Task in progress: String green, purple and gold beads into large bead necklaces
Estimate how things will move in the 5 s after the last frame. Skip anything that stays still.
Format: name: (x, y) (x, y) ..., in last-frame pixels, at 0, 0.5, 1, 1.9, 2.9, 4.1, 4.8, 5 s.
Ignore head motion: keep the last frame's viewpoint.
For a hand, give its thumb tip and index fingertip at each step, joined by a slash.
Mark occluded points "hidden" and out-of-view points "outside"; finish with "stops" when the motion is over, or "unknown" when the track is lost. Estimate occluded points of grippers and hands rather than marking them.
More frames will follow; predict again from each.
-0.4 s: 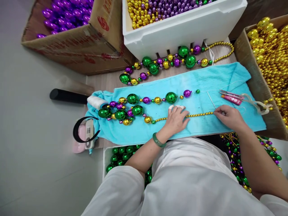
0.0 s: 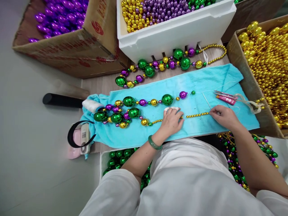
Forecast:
strand of small gold beads: (199, 115) (200, 114) (202, 114) (202, 114) (206, 117) (222, 109) (236, 111) (264, 102)
left hand: (183, 120)/(183, 115) (187, 117)/(186, 115) (191, 116)/(190, 115) (191, 116)/(192, 116) (171, 117)/(172, 117) (159, 103)/(159, 104) (226, 115)/(229, 113) (211, 121)/(211, 121)
right hand: (212, 113)/(210, 114) (212, 113)/(210, 114) (212, 112)/(210, 114) (210, 114)/(207, 114) (211, 117)/(208, 117) (228, 109)/(223, 108) (235, 111)/(232, 111) outside

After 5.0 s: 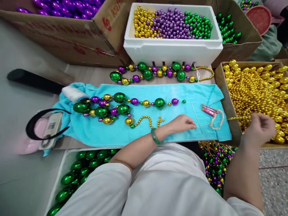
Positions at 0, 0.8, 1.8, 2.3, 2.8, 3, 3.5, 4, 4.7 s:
green, purple and gold bead necklace: (122, 109) (122, 110) (126, 107) (127, 106) (128, 105) (127, 106) (126, 107) stops
small metal thread snips: (209, 107) (209, 107) (209, 107) (209, 107) (209, 107) (209, 107) (207, 107) (207, 107) (190, 122)
strand of small gold beads: (236, 119) (225, 118) (257, 110) (239, 100) (228, 112) (228, 110) (205, 121) stops
left hand: (195, 128)/(195, 129) (178, 120)/(176, 123) (172, 114)/(170, 115) (176, 121)/(174, 124) (178, 122)/(177, 125) (176, 121)/(175, 122) (179, 118)/(177, 120) (178, 119)/(178, 120) (180, 114)/(180, 114)
right hand: (254, 115)/(254, 116) (201, 115)/(201, 117) (260, 107)/(258, 108) (197, 108)/(194, 110) (189, 120)/(188, 120) (200, 115)/(198, 116) (207, 109)/(208, 109) (210, 108)/(210, 109) (189, 124)/(188, 125)

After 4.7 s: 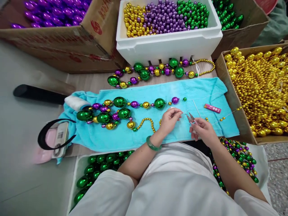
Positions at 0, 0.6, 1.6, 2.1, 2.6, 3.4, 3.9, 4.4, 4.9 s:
small metal thread snips: (193, 121) (193, 120) (198, 98) (209, 89) (224, 82) (212, 87) (203, 98) (199, 98) (199, 96)
left hand: (182, 113)/(182, 113) (187, 116)/(186, 117) (191, 123)/(193, 125) (196, 128)/(199, 129) (191, 103)/(193, 105) (200, 94)/(201, 94) (194, 86)/(194, 87) (197, 84)/(192, 88) (197, 87)/(194, 91)
right hand: (191, 123)/(191, 124) (195, 115)/(187, 121) (199, 98)/(199, 99) (204, 94)/(205, 94) (213, 90)/(214, 88) (206, 90)/(207, 92) (204, 92)/(198, 96) (199, 93)/(196, 96) (200, 90)/(197, 94)

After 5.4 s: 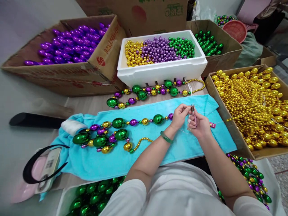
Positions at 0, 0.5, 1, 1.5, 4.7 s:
green, purple and gold bead necklace: (122, 134) (122, 134) (121, 134) (120, 135) (113, 147)
small metal thread snips: (194, 113) (193, 113) (193, 114) hidden (192, 119)
left hand: (191, 107)/(190, 109) (191, 108)/(190, 110) (191, 108)/(190, 109) (187, 103)/(186, 105) (110, 106)/(115, 107)
right hand: (193, 109)/(191, 112) (192, 110)/(191, 113) (193, 110)/(191, 113) (190, 111)/(189, 105) (120, 109)/(137, 112)

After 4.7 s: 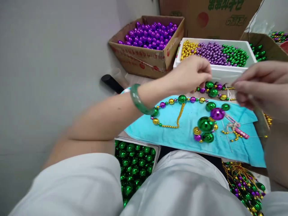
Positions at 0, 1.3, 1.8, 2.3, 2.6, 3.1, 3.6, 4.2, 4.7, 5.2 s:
green, purple and gold bead necklace: (194, 108) (193, 111) (190, 101) (195, 103) (186, 112) (186, 114) (187, 117) (189, 118) (190, 119) (188, 117)
left hand: (209, 79)/(210, 81) (189, 104)/(188, 105) (155, 53)/(154, 56) (182, 92)/(181, 94) (191, 110)/(190, 113) (188, 111)/(187, 113) (184, 108)/(182, 109) (189, 115)/(189, 118) (188, 112)/(189, 115) (184, 109)/(184, 110)
right hand: (231, 81)/(234, 87) (225, 89)/(227, 87) unknown

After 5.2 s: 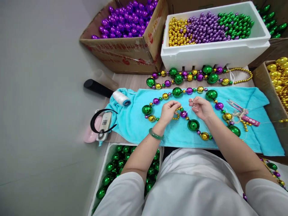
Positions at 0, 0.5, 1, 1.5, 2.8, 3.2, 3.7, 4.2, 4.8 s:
green, purple and gold bead necklace: (185, 113) (183, 114) (187, 116) (189, 113) (190, 118) (190, 117) (191, 117) (189, 115) (190, 112)
left hand: (180, 104)/(180, 106) (178, 105)/(178, 107) (178, 97)/(177, 100) (188, 94)/(188, 96) (194, 108)/(194, 111) (194, 114)/(196, 117) (199, 117)/(197, 120) (196, 115)/(193, 116) (197, 117)/(195, 119)
right hand: (192, 102)/(196, 103) (183, 111)/(183, 110) (192, 110)/(191, 107) (201, 111)/(201, 106) (200, 116)/(197, 115) (200, 114)/(199, 112) (201, 111)/(200, 112) (199, 121)/(200, 122) (198, 127)/(196, 128)

